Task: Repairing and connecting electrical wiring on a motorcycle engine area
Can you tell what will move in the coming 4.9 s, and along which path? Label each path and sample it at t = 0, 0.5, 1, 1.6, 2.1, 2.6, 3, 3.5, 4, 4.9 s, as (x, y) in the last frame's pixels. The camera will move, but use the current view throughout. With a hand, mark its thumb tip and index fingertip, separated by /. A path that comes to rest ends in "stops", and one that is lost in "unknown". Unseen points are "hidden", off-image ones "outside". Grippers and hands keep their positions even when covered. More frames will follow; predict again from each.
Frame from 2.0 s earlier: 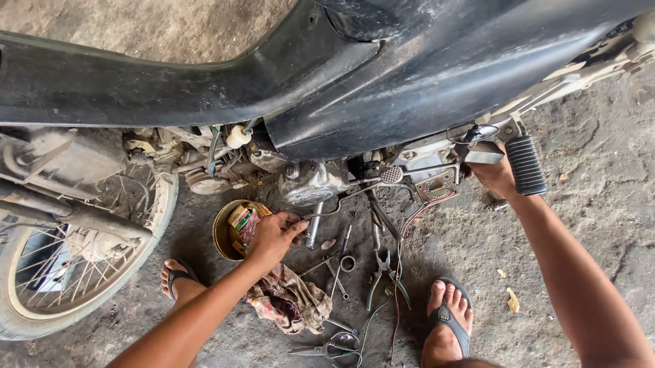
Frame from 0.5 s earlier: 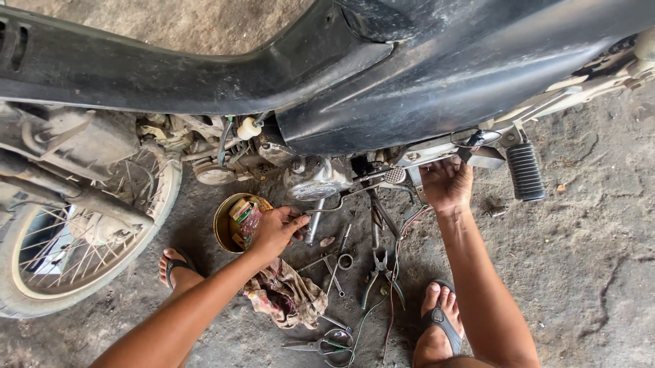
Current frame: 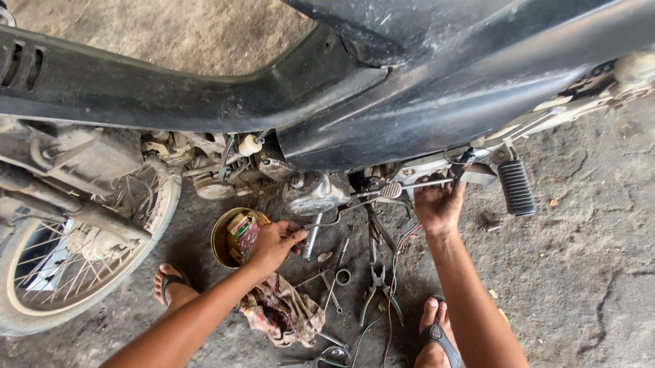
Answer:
right hand: (462, 175)/(451, 175) (453, 182)/(449, 188) (455, 184)/(454, 170) (459, 179)/(461, 169) (451, 176)/(453, 178) (467, 177)/(464, 168) (460, 185)/(460, 171) (457, 178)/(457, 172) (458, 163)/(460, 167) (447, 188)/(451, 183)

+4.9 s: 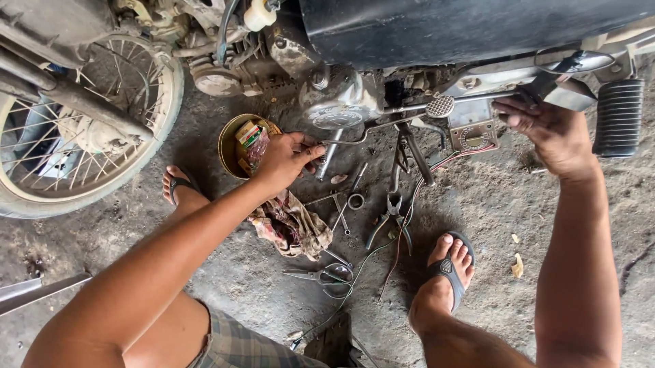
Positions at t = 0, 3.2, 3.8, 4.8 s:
long metal T-handle socket wrench: (461, 100) (447, 110) (441, 110) (433, 114)
right hand: (519, 111)/(527, 105) (549, 124)/(513, 94) (545, 90)/(512, 81) (483, 104)/(486, 103)

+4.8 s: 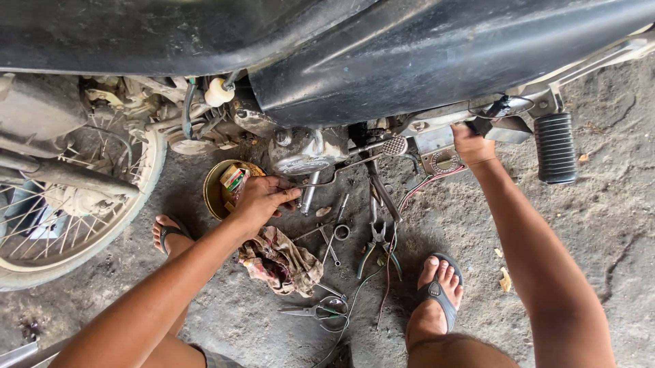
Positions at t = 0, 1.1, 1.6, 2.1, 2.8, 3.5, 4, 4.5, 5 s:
left hand: (300, 192)/(295, 192) (301, 189)/(295, 190) (299, 191)/(294, 192) (299, 191)/(294, 191) (297, 191)/(293, 191) (295, 188)/(289, 189) (300, 189)/(295, 190) (298, 185)/(296, 188) (295, 177)/(297, 184)
right hand: (456, 122)/(459, 121) (460, 122)/(460, 129) (451, 134)/(463, 152) (476, 126)/(473, 119) (463, 129)/(463, 133) (464, 136)/(468, 132) (461, 124)/(469, 124) (482, 118)/(487, 116) (465, 121)/(467, 125)

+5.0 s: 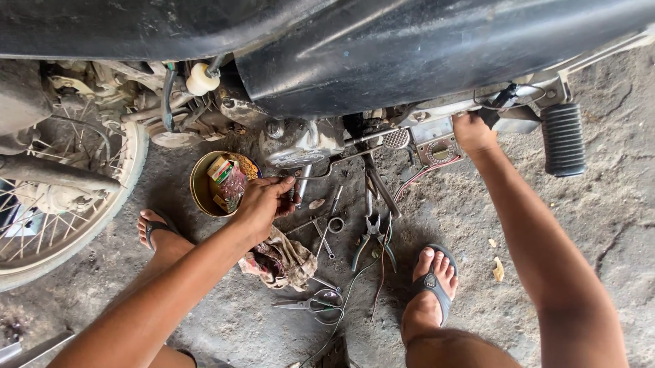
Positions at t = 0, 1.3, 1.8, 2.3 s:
long metal T-handle socket wrench: (413, 125) (435, 124) (443, 126) (449, 106)
left hand: (294, 176)/(296, 183) (305, 177)/(309, 186) (311, 180)/(313, 189) (298, 169)/(303, 182)
right hand: (464, 116)/(466, 121) (479, 120)/(487, 126) (484, 117)/(496, 121) (505, 89)/(509, 93)

